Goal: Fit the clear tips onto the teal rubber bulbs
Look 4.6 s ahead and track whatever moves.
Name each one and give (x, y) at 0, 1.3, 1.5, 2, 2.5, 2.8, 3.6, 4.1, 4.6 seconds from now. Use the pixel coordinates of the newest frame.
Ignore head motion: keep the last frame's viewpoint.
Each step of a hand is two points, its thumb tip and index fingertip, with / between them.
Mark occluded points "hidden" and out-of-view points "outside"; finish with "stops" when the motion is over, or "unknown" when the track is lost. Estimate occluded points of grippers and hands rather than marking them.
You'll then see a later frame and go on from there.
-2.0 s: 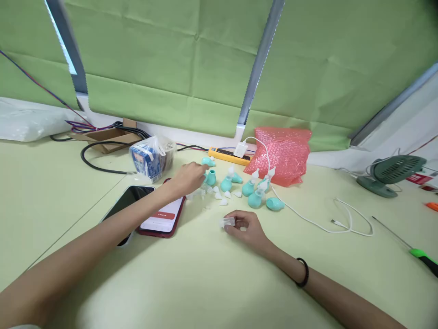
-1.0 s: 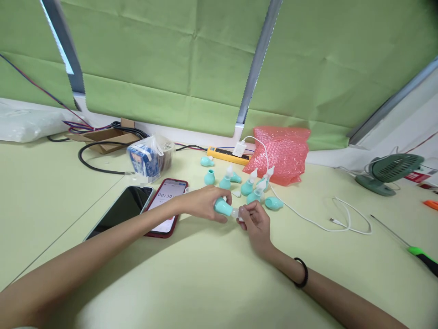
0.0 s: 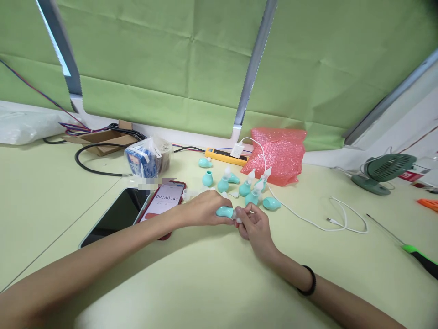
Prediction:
teal rubber bulb: (224, 212) (216, 197) (214, 197) (213, 215) (204, 210) (215, 203) (233, 219) (233, 216) (229, 210)
clear plastic connector tube: (236, 216) (229, 201) (227, 200) (223, 218) (228, 202) (231, 203) (247, 210) stops
translucent pointed tip: hidden hidden hidden (231, 216) (241, 204) (246, 207) (260, 211) (260, 212) (262, 209)
left hand: (235, 222)/(229, 216) (222, 204)/(222, 198) (220, 204)/(220, 200) (218, 223)/(223, 219) (233, 211)/(225, 214) (239, 216)/(231, 218) (249, 222)/(245, 207) (252, 220)/(245, 208) (252, 228)/(230, 221)

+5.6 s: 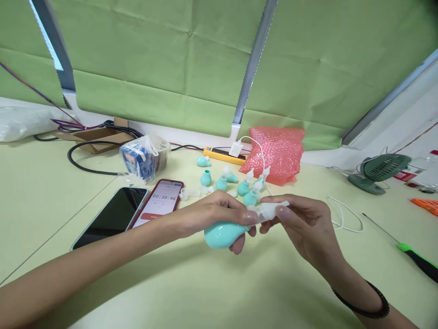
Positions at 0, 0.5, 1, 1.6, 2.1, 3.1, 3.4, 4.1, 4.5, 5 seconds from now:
teal rubber bulb: (223, 235) (232, 240) (271, 225) (269, 215) stops
clear plastic connector tube: (254, 215) (258, 216) (277, 215) (276, 206) stops
translucent pointed tip: (270, 210) (268, 209) (282, 208) (282, 204) stops
left hand: (260, 219)/(257, 240) (260, 211)/(257, 239) (213, 192)/(217, 190) (203, 192)/(204, 193) (203, 194)/(204, 196) (227, 244)/(234, 238) (228, 244)/(230, 238) (228, 240)/(230, 234) (227, 240)/(228, 236) (226, 240)/(226, 236)
right hand: (274, 211)/(265, 204) (272, 208)/(266, 210) (282, 202)/(292, 212) (278, 196)/(278, 192) (255, 221)/(249, 228) (235, 235)/(232, 232) (233, 239)/(232, 234) (235, 246)/(226, 242) stops

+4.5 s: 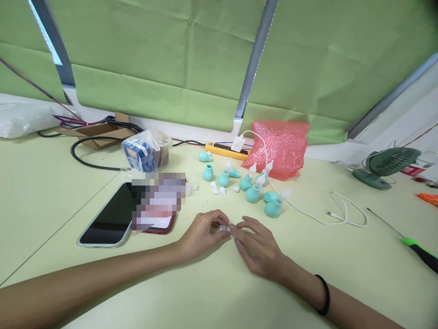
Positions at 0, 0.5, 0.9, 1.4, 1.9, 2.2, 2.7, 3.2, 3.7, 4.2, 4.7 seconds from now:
teal rubber bulb: (208, 174) (208, 174) (208, 174) (208, 174) (208, 174) (208, 174) (201, 176) (233, 205) (240, 226) (222, 224) (219, 232)
clear plastic connector tube: (225, 228) (224, 229) (225, 229) (231, 230) (227, 237) (226, 233) (219, 215) (223, 221) (229, 225) (239, 219) (239, 230)
left hand: (230, 233)/(231, 228) (229, 232)/(229, 228) (229, 233)/(229, 228) (232, 233)/(234, 227) (238, 244)/(233, 240) (235, 242)/(226, 233) (223, 218)/(227, 211) (226, 231)/(228, 218) (229, 237)/(231, 224) (230, 228)/(235, 221) (231, 239)/(234, 230)
right hand: (240, 240)/(228, 232) (241, 238)/(227, 234) (240, 244)/(227, 239) (235, 238)/(232, 223) (235, 243)/(229, 236) (238, 243)/(226, 229) (208, 171)/(203, 166) (234, 200)/(238, 204) (233, 233)/(228, 220) (247, 217)/(242, 216) (245, 237)/(236, 228)

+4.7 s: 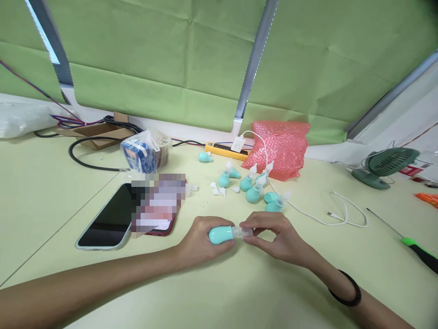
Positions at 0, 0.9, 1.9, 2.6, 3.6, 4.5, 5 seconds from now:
teal rubber bulb: (220, 235) (221, 240) (211, 233) (210, 229) (213, 231) (210, 226) (205, 166)
clear plastic connector tube: (241, 232) (240, 238) (230, 227) (227, 223) (228, 224) (223, 209) (205, 156)
translucent pointed tip: (216, 192) (216, 192) (241, 223) (236, 216) (238, 217) (229, 200) (206, 149)
left hand: (233, 241)/(236, 232) (237, 247)/(233, 237) (230, 236)/(230, 238) (227, 229)/(226, 233) (230, 232)/(231, 229) (213, 203)/(226, 218) (221, 217)/(223, 231)
right hand: (247, 240)/(238, 230) (239, 248)/(234, 237) (254, 224)/(247, 228) (245, 219)/(240, 217) (247, 219)/(238, 216) (232, 195)/(233, 199) (206, 144)/(209, 147)

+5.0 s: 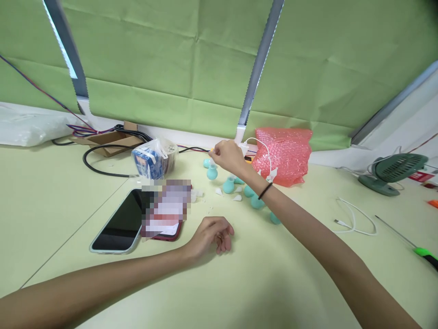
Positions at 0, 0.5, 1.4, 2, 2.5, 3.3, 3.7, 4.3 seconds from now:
clear plastic connector tube: (200, 194) (200, 194) (235, 210) (245, 216) (242, 227) (239, 235) stops
left hand: (229, 223)/(232, 236) (233, 235)/(233, 243) (227, 229)/(238, 216) (224, 228)/(235, 223) (234, 229)/(241, 227) (236, 226)/(240, 225) (238, 235)/(244, 228) (237, 229)/(246, 226)
right hand: (213, 153)/(216, 155) (203, 181)/(199, 178) (234, 213)/(230, 212) (251, 213)/(245, 206) (247, 227)/(240, 215) (244, 234)/(232, 225) (246, 233)/(233, 226) (247, 229)/(233, 226)

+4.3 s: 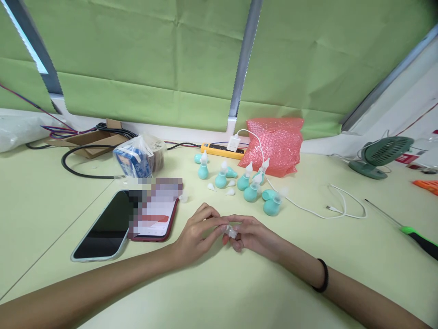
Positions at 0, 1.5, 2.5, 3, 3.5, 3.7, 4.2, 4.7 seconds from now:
left hand: (223, 226)/(233, 223) (222, 229)/(236, 221) (221, 231)/(236, 220) (231, 240)/(232, 229) (231, 244)/(233, 232) (230, 245)/(232, 233) (229, 238)/(231, 225) (227, 242)/(233, 228)
right hand: (233, 226)/(220, 223) (234, 225)/(222, 226) (236, 223)/(223, 213) (233, 233)/(233, 231) (234, 234)/(236, 231) (234, 236)/(236, 231) (245, 232)/(245, 224) (303, 172)/(296, 167)

